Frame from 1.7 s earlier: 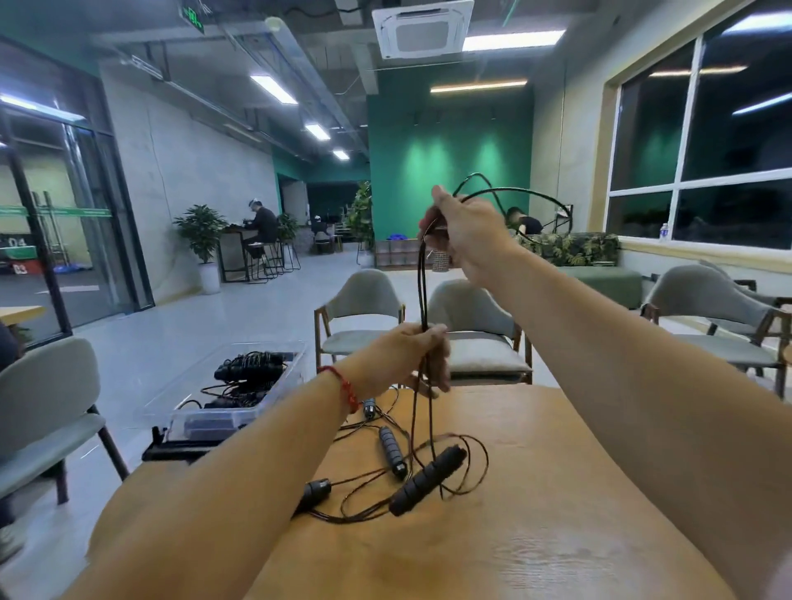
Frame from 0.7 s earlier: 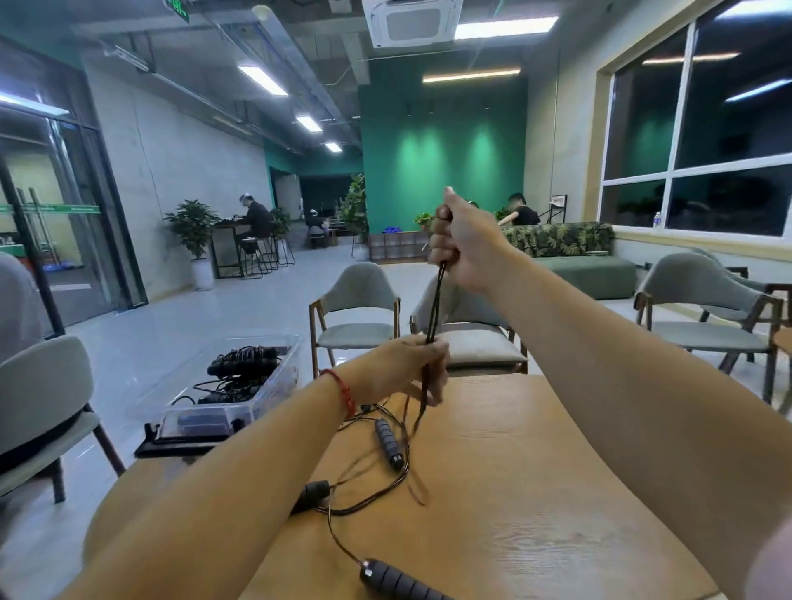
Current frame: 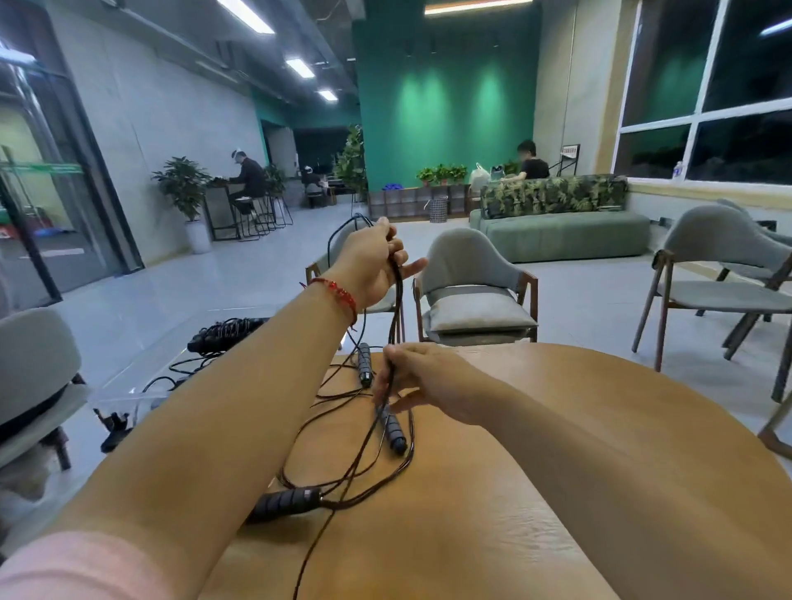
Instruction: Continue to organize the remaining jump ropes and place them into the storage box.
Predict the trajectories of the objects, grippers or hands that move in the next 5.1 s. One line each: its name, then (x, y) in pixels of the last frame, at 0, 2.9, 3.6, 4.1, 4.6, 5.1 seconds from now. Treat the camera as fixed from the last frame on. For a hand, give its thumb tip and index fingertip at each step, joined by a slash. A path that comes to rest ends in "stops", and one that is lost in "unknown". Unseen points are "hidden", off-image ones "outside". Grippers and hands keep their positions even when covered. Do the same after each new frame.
black jump rope with foam handles: (391, 346) (383, 328) (406, 353) (412, 377) (414, 378) (420, 332)
left hand: (386, 223)/(399, 232) (384, 274)/(398, 282) (406, 298)/(408, 294) (383, 310)/(392, 311) (386, 295)/(393, 295) (415, 326)/(415, 317)
right hand: (388, 346)/(380, 375) (415, 320)/(428, 316) (413, 320)/(404, 327) (408, 359)/(408, 349) (411, 368)/(401, 358) (415, 323)/(418, 311)

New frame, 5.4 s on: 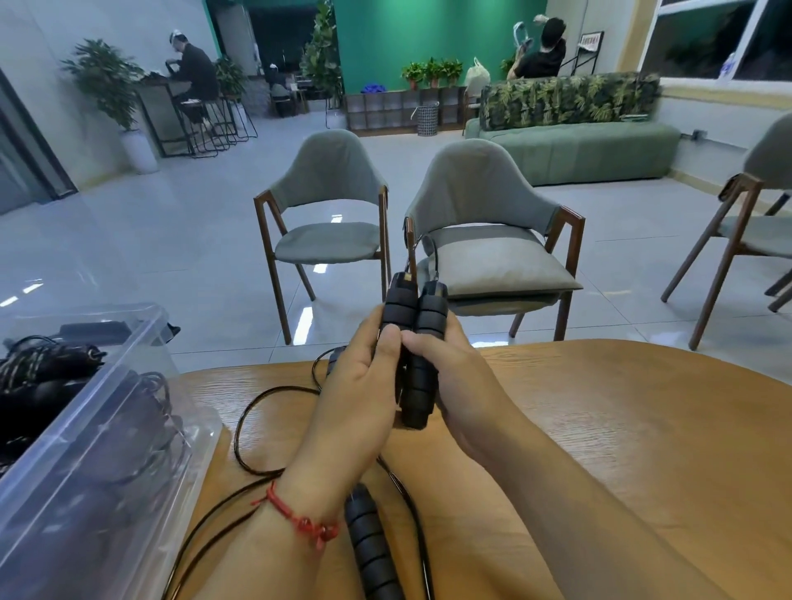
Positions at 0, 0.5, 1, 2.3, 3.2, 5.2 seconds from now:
black jump rope with foam handles: (413, 346) (406, 340) (414, 353) (416, 375) (503, 382) (400, 300)
left hand: (392, 321)/(411, 295) (439, 409)/(407, 318) (387, 428)/(409, 358) (416, 348)/(422, 316) (519, 437)/(477, 351) (428, 329)/(393, 290)
right hand: (401, 330)/(402, 306) (389, 337)/(395, 305) (469, 310)/(438, 264) (430, 361)/(443, 352) (432, 356)/(440, 333) (408, 337)/(402, 364)

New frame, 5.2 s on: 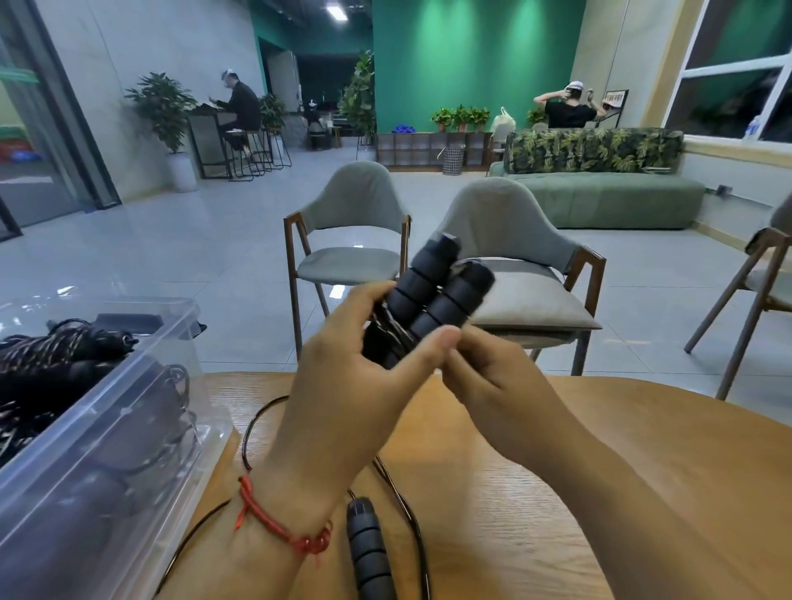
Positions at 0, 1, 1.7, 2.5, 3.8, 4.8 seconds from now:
black jump rope with foam handles: (423, 307) (493, 443) (367, 306) (447, 436) (441, 403) (374, 309)
left hand: (450, 335)/(417, 297) (502, 490)/(496, 363) (398, 325)/(362, 299) (476, 474)/(477, 405) (484, 435)/(460, 374) (397, 316)/(362, 276)
right hand: (428, 345)/(420, 371) (486, 375)/(506, 370) (431, 355)/(433, 374) (441, 398)/(480, 398) (451, 367)/(467, 382) (433, 354)/(429, 367)

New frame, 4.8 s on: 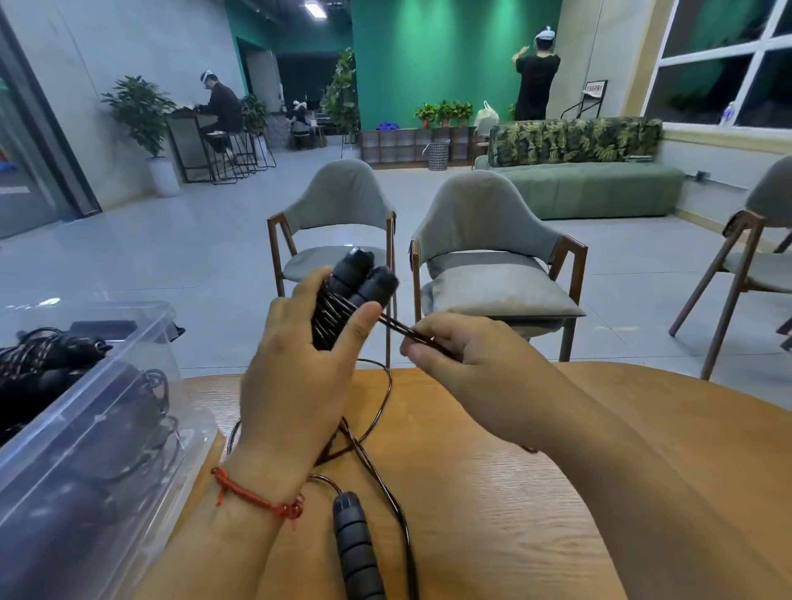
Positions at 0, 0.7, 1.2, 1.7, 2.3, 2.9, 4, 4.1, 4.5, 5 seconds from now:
black jump rope with foam handles: (348, 303) (433, 446) (420, 330) (382, 302) (368, 321) outside (32, 450) (42, 447) (11, 433) outside
left hand: (370, 309)/(336, 271) (456, 477)/(464, 421) (424, 342)/(421, 289) (383, 308)/(362, 270) (367, 360)/(341, 268) outside outside outside outside (118, 392)/(175, 361)
right hand: (408, 345)/(406, 358) (427, 419)/(452, 386) (435, 324)/(413, 320) (399, 355)/(370, 311) (369, 312)/(352, 307) outside outside outside outside (259, 410)/(267, 405)

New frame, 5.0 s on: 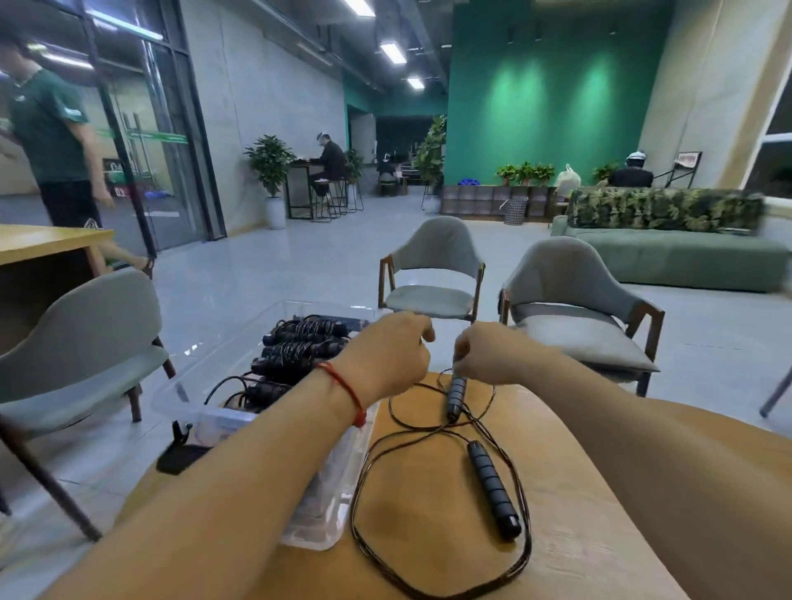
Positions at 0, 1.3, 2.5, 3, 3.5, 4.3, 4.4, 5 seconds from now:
black jump rope with foam handles: (470, 458) (522, 303) (558, 433) (544, 440) (539, 374) (542, 356) (543, 354) (541, 340)
left hand: (417, 342)/(431, 334) (513, 292)/(521, 264) (524, 228)/(527, 245) (479, 346)/(478, 364) (543, 367)/(545, 361) (537, 353)/(548, 347) (539, 350)/(550, 335) (551, 379)/(533, 316)
right hand: (456, 368)/(456, 368) (537, 275)/(521, 292) (543, 433)/(544, 421) (526, 418)/(529, 415) (533, 346)/(540, 350) (544, 329)/(536, 330) (544, 329)/(536, 329) (535, 330)/(533, 324)

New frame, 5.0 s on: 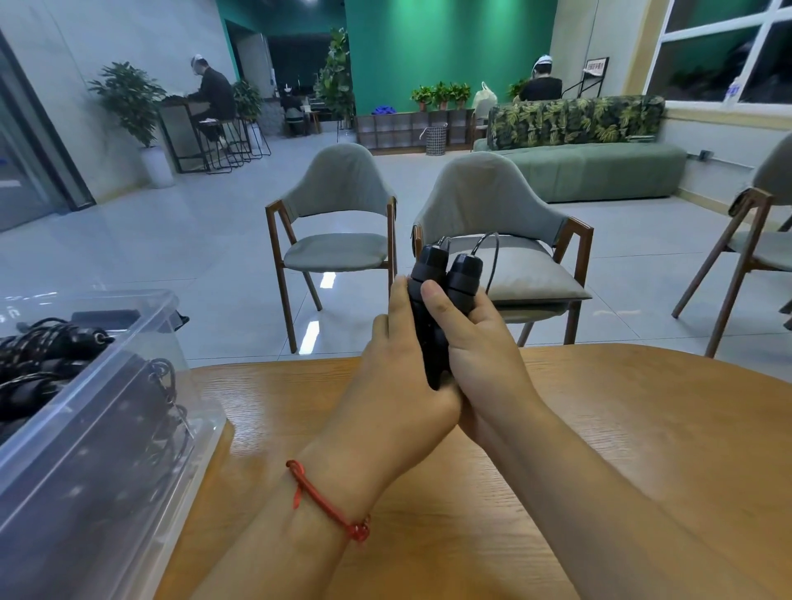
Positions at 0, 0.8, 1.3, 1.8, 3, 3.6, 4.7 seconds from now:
black jump rope with foam handles: (441, 303) (401, 312) (370, 270) (382, 301) (484, 543) (423, 428) (318, 350)
left hand: (459, 368)/(420, 265) (387, 363)/(381, 321) (397, 331)/(391, 280) (417, 350)/(395, 305) outside/(515, 434) (429, 520)/(379, 400) (356, 403)/(265, 354)
right hand: (425, 291)/(424, 278) (481, 258)/(484, 271) (391, 351)/(389, 363) (398, 378)/(403, 385) (439, 344)/(459, 378) (465, 415)/(475, 467) (385, 415)/(394, 458)

